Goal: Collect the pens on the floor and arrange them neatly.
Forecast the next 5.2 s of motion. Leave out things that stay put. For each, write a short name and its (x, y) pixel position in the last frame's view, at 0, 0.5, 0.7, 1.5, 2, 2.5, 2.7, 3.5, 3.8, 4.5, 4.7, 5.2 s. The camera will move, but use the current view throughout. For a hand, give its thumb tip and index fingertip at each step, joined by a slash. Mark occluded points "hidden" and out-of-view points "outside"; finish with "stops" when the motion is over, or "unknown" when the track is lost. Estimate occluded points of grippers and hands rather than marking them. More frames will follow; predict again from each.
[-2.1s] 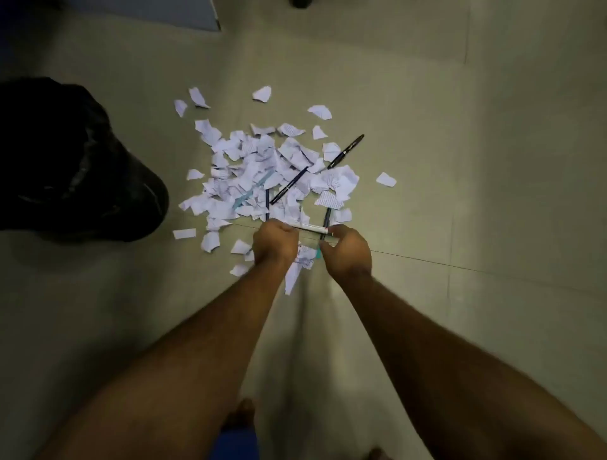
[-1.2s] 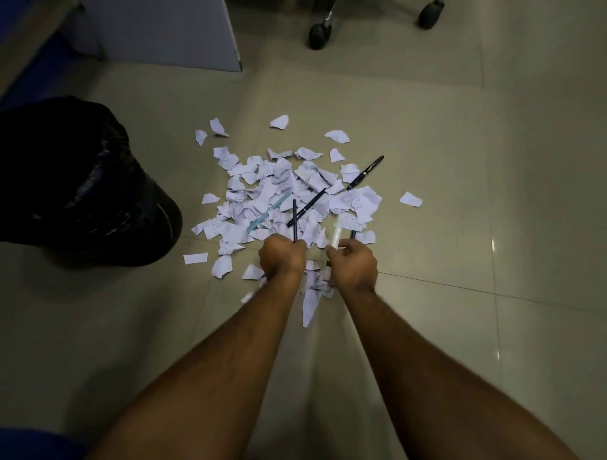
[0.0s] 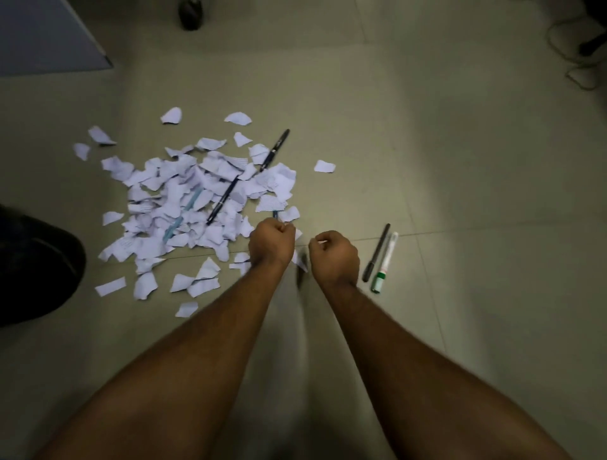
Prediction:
black pen: (223, 200) (222, 194) (224, 198) (342, 230) (396, 257) stops
dark blue pen with teal cap: (275, 215) (269, 228) (265, 227) (366, 238) (408, 263) stops
light blue pen: (182, 214) (182, 214) (182, 214) (182, 214) (182, 214) (182, 214) (182, 214) (175, 212) (210, 188) (206, 179) (205, 178) (205, 186)
thick black pen with silver markings: (275, 150) (275, 150) (275, 150) (275, 150) (275, 150) (275, 150) (275, 150) (275, 150) (271, 148) (271, 146) (268, 148) (238, 162)
left hand: (287, 224)/(285, 236) (218, 214)/(209, 205) (222, 219)/(211, 215) (346, 251)/(337, 254) (395, 270)/(386, 267) (312, 233)/(311, 236) (251, 225)/(250, 227) (189, 227)/(176, 233) (222, 199)/(213, 209) (219, 191)/(215, 203) (219, 191)/(217, 203) (224, 202)/(225, 217)
right hand: (315, 240)/(316, 240) (267, 240)/(273, 233) (266, 237)/(270, 232) (358, 250)/(365, 243) (410, 271)/(411, 269) (334, 235)/(334, 232) (284, 225)/(288, 221) (247, 193)/(250, 200) (255, 163)/(260, 169) (241, 154)/(256, 150) (239, 163)/(251, 157) (245, 175)/(248, 170)

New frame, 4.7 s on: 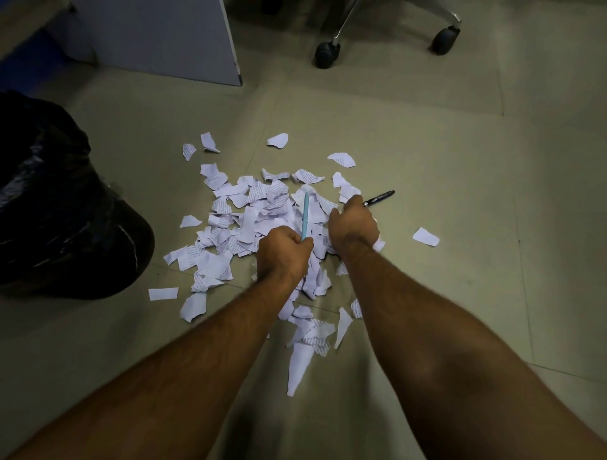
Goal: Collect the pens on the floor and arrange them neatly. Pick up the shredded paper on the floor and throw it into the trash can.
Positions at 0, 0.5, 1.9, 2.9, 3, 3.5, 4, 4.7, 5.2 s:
light blue pen: (304, 218) (305, 227) (539, 425) (537, 402) stops
thick black pen with silver markings: (372, 201) (340, 207) (547, 439) (563, 427) stops
trash can with black liner: (63, 197) (63, 197) (63, 197) (63, 197) (63, 197) (58, 197) (73, 192) (28, 188) (28, 188)
left hand: (310, 234)/(302, 246) (312, 248)/(308, 265) (539, 436)/(521, 427) (112, 155)/(79, 143) (42, 166)/outside outside (66, 215)/(57, 203) (211, 185)/(223, 182) (289, 273)/(281, 241)
right hand: (336, 208)/(349, 205) (342, 224)/(345, 219) outside (133, 159)/(138, 175) (63, 150)/(78, 168) (16, 185)/(35, 178) (80, 176)/(105, 171) (240, 180)/(235, 180) (296, 261)/(317, 237)

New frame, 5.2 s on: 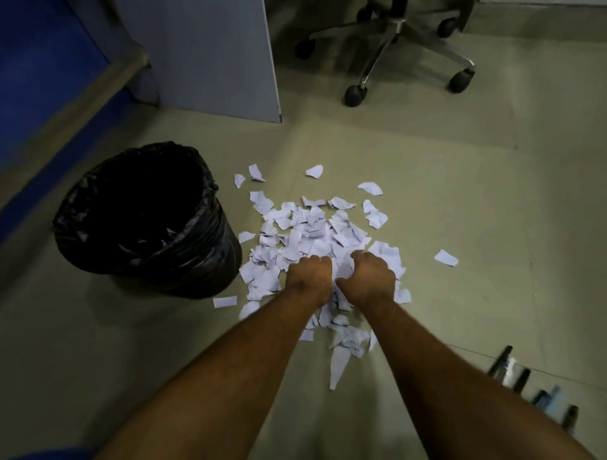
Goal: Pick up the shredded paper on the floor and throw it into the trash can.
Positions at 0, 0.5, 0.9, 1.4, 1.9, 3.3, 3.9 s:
handful of torn white paper: (332, 275) (326, 287) (331, 295) (346, 291) (343, 289) (167, 240) (167, 240)
left hand: (331, 288)/(323, 260) (318, 316)/(316, 286) (311, 304)/(312, 296) (344, 319)/(334, 281) (319, 295)/(325, 288) (107, 202)/(115, 188) (313, 290)/(314, 282)
right hand: (337, 278)/(353, 258) (337, 294)/(335, 278) (350, 291)/(349, 291) (353, 296)/(359, 297) (365, 296)/(363, 301) (140, 185)/(133, 172) (326, 289)/(331, 279)

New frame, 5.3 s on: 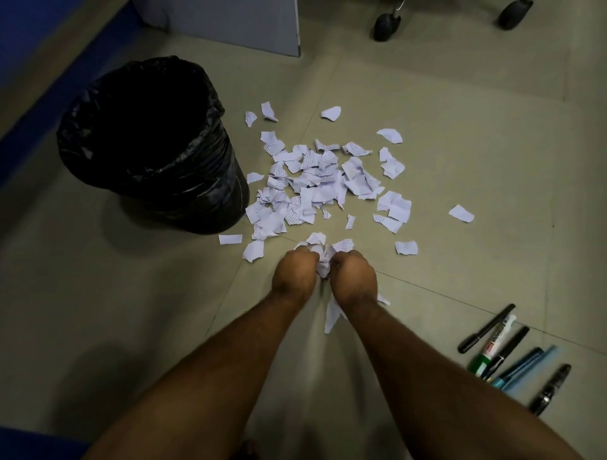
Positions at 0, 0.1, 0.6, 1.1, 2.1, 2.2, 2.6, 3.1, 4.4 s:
handful of torn white paper: (323, 256) (322, 259) (280, 176) (144, 106) (165, 159) stops
handful of torn white paper: hidden hidden hidden hidden (310, 248) (310, 248) (310, 248) (319, 245) (327, 240)
left hand: (315, 260)/(313, 255) (308, 253)/(306, 251) (250, 187)/(258, 183) (121, 112)/(111, 100) (269, 261)/(262, 234) (267, 259)/(254, 228) (278, 269)/(274, 239) (296, 251)/(295, 229) (317, 258)/(319, 240)
right hand: (334, 265)/(333, 263) (336, 260)/(335, 260) (291, 172)/(286, 176) (125, 101)/(132, 95) (327, 297)/(344, 273) (329, 299)/(335, 277) (324, 283)/(341, 265) (332, 251)/(336, 232) (341, 252)/(338, 245)

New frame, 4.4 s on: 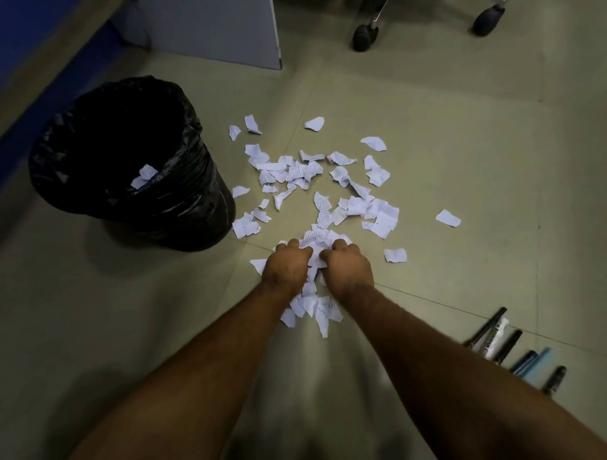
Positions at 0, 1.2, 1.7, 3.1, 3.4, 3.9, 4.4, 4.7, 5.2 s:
handful of torn white paper: (316, 251) (90, 73) (142, 181) (142, 181) (142, 181) hidden hidden hidden hidden
handful of torn white paper: hidden (270, 304) (270, 304) (305, 264) (306, 280) (287, 213) (97, 109) (136, 179) (136, 179)
left hand: (306, 271)/(307, 253) (20, 28)/(54, 49) (93, 113)/(99, 108) (298, 272)/(295, 265) (284, 273)/(288, 273) (265, 214)/(271, 210) (78, 95)/(90, 118) (106, 133)/(116, 121) (297, 235)/(297, 214)
right hand: (329, 264)/(326, 257) (73, 49)/(73, 60) (110, 96)/(110, 88) (312, 278)/(309, 262) (318, 287)/(316, 281) (291, 198)/(294, 216) (85, 100)/(99, 115) (130, 118)/(127, 108) (313, 216)/(311, 208)

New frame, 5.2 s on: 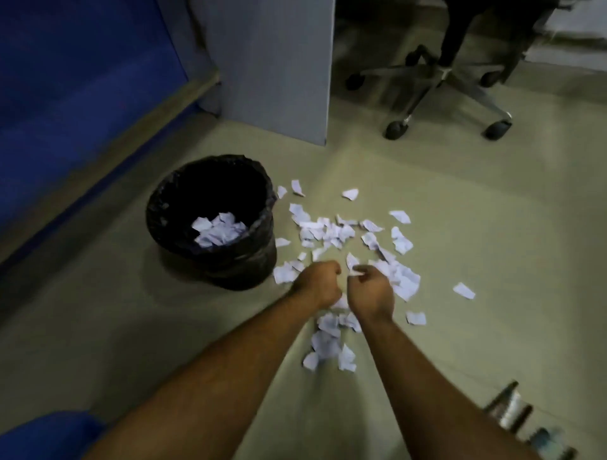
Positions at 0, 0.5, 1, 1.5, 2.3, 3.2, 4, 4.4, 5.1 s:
handful of torn white paper: (389, 273) (389, 273) (369, 275) (349, 302) (341, 297) (230, 212) (221, 227) stops
left hand: (339, 291)/(338, 273) (334, 324)/(335, 312) (356, 297)/(352, 253) (334, 335)/(340, 287) (319, 295)/(324, 293) (212, 207)/(209, 187) (332, 233)/(338, 229) (330, 231)/(329, 220) (324, 198)/(304, 192)
right hand: (354, 277)/(352, 269) (347, 334)/(353, 311) (369, 283)/(389, 256) (341, 329)/(349, 290) (348, 284)/(346, 287) (234, 206)/(237, 184) (347, 250)/(352, 237) (342, 258)/(360, 241) (344, 256)/(362, 237)

